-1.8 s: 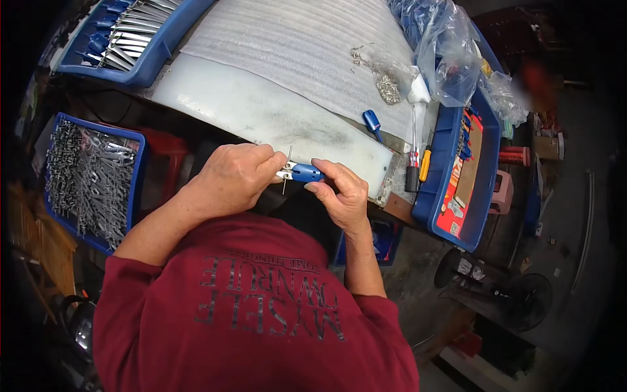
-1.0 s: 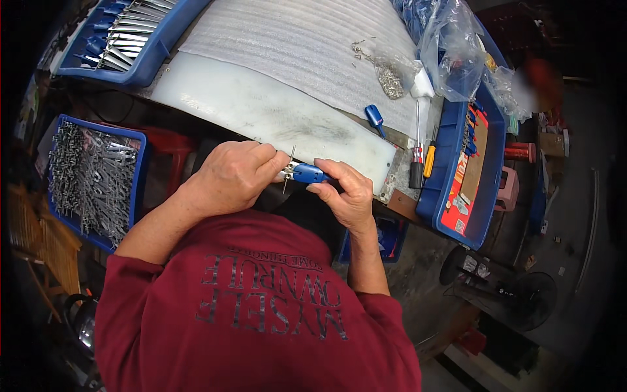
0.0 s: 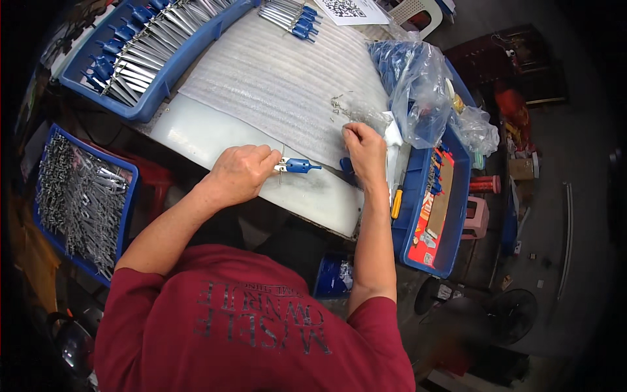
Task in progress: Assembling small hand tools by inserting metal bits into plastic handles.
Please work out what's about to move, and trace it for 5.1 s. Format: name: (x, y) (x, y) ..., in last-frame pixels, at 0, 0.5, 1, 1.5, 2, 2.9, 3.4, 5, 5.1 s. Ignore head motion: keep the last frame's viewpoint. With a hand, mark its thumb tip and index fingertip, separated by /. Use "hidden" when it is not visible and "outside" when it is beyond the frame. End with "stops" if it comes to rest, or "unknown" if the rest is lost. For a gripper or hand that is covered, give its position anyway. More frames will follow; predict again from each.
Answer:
metal compass with blue plastic head: (289, 188) (293, 167) stops
right hand: (346, 131)/(345, 128) (336, 117)/(337, 117) (314, 160)/(314, 161) (312, 164)/(312, 161) (313, 168)/(314, 166) (312, 170)/(318, 169) (345, 115)/(348, 114) (309, 170)/(315, 171) (308, 169)/(315, 171)

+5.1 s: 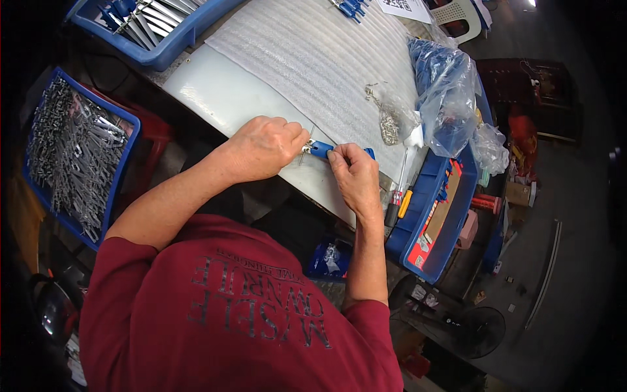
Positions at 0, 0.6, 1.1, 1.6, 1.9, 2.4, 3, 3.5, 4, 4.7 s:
metal compass with blue plastic head: (315, 149) (313, 151) (319, 163) (320, 169) (319, 173) (315, 185) (313, 190) (317, 179) (323, 135) (332, 10)
left hand: (292, 148)/(295, 141) (291, 150)/(294, 141) (297, 164)/(299, 153) (293, 170)/(301, 158) (291, 177)/(302, 163) (288, 184)/(292, 174) (286, 191)/(298, 175) (289, 176)/(297, 163) (291, 127)/(298, 118) (313, 8)/(316, 6)
right hand: (330, 153)/(336, 156) (331, 152)/(333, 149) (333, 163)/(331, 163) (336, 170)/(330, 169) (331, 174)/(329, 172) (327, 185)/(324, 181) (325, 192)/(323, 188) (332, 178)/(327, 180) (343, 155)/(349, 141) (329, 161)/(332, 152)

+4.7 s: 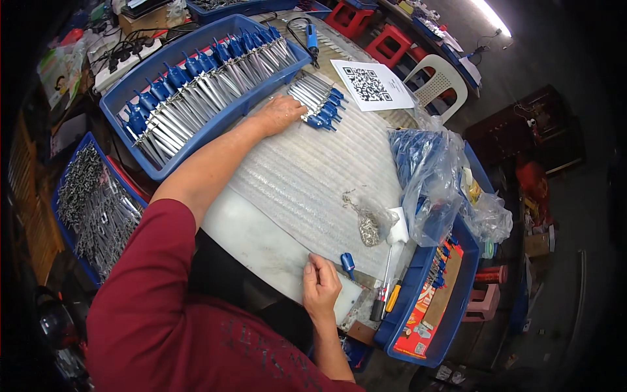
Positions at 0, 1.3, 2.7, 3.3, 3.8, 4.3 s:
left hand: (297, 119)/(299, 116) (303, 126)/(311, 118) (110, 210)/(105, 207) (107, 205)/(106, 206) (105, 203)/(104, 204) (109, 204)/(109, 202)
right hand: (310, 265)/(312, 256) (313, 263)/(316, 255) (330, 256)/(332, 247) stops

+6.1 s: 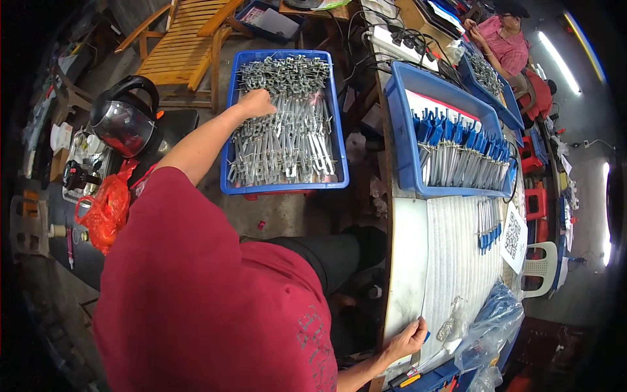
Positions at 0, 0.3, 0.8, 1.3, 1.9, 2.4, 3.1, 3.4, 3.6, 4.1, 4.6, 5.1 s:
bare metal compass body: hidden hidden hidden hidden (346, 161) (391, 283) (405, 295) (403, 298) (401, 299) (395, 302) (391, 312) (391, 314)
left hand: (271, 110)/(265, 109) (270, 111)/(265, 107) (274, 115)/(262, 111) (261, 99)/(256, 103) (328, 160)/(328, 153) (386, 282)/(393, 278) (400, 301)/(401, 299) (401, 301)/(400, 303) (400, 300)/(398, 302) (396, 305)/(393, 306) (388, 313)/(383, 314) (386, 315)/(382, 317)
right hand: (417, 324)/(420, 319) (416, 324)/(419, 320) (415, 324)/(418, 320) (414, 325)/(417, 320) (412, 320)/(415, 315) (381, 298)/(382, 298) (385, 309)/(377, 302) (383, 309)/(374, 301) (382, 308)/(371, 302) (373, 308)/(362, 307) (398, 316)/(396, 311) (397, 316)/(393, 313)

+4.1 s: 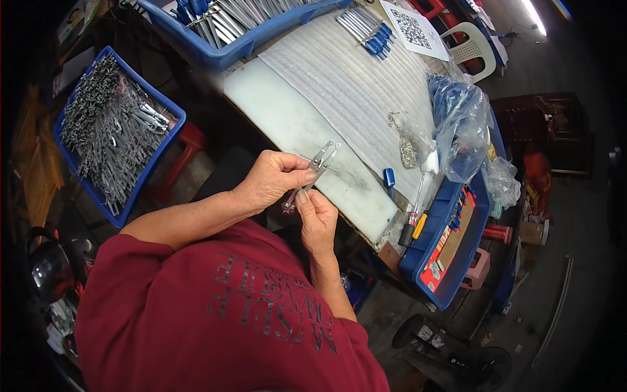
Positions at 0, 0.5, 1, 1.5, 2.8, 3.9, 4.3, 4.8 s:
bare metal compass body: (313, 171) (317, 185) (319, 187) (318, 187) (319, 185) (316, 190) stops
left hand: (314, 175)/(316, 177) (314, 188)/(313, 193) (314, 191)/(314, 196) (315, 186)/(316, 192) (314, 183)/(318, 185) unknown
right hand: (300, 195)/(291, 202) (327, 183)/(323, 179) (325, 183)/(321, 184) (329, 184)/(323, 185) unknown

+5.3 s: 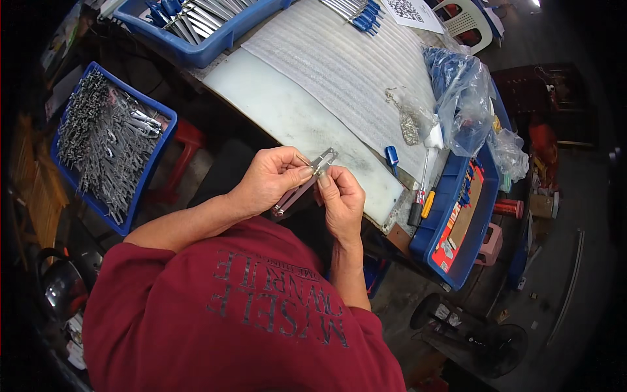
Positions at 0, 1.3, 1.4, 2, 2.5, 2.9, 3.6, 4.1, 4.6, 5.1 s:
bare metal compass body: (312, 173) (317, 183) (317, 183) (325, 165) (323, 169) (320, 182) (318, 180) (326, 173) (330, 145) (335, 134)
left hand: (310, 172)/(313, 172) (311, 182)/(313, 183) (311, 183)/(314, 183) (310, 176)/(318, 157) (306, 177)/(312, 161) (304, 188)/(311, 176) (308, 192)/(309, 177) (311, 179)/(316, 165) (315, 150)/(316, 141) (321, 139)/(320, 131)
right hand: (322, 175)/(317, 175) (338, 166)/(334, 170) (339, 167)/(335, 170) (352, 158)/(349, 163) (362, 166)/(349, 164) (342, 185)/(347, 170) (339, 179)/(338, 187) (356, 171)/(346, 180) (405, 160)/(397, 165) (462, 120)/(461, 119)

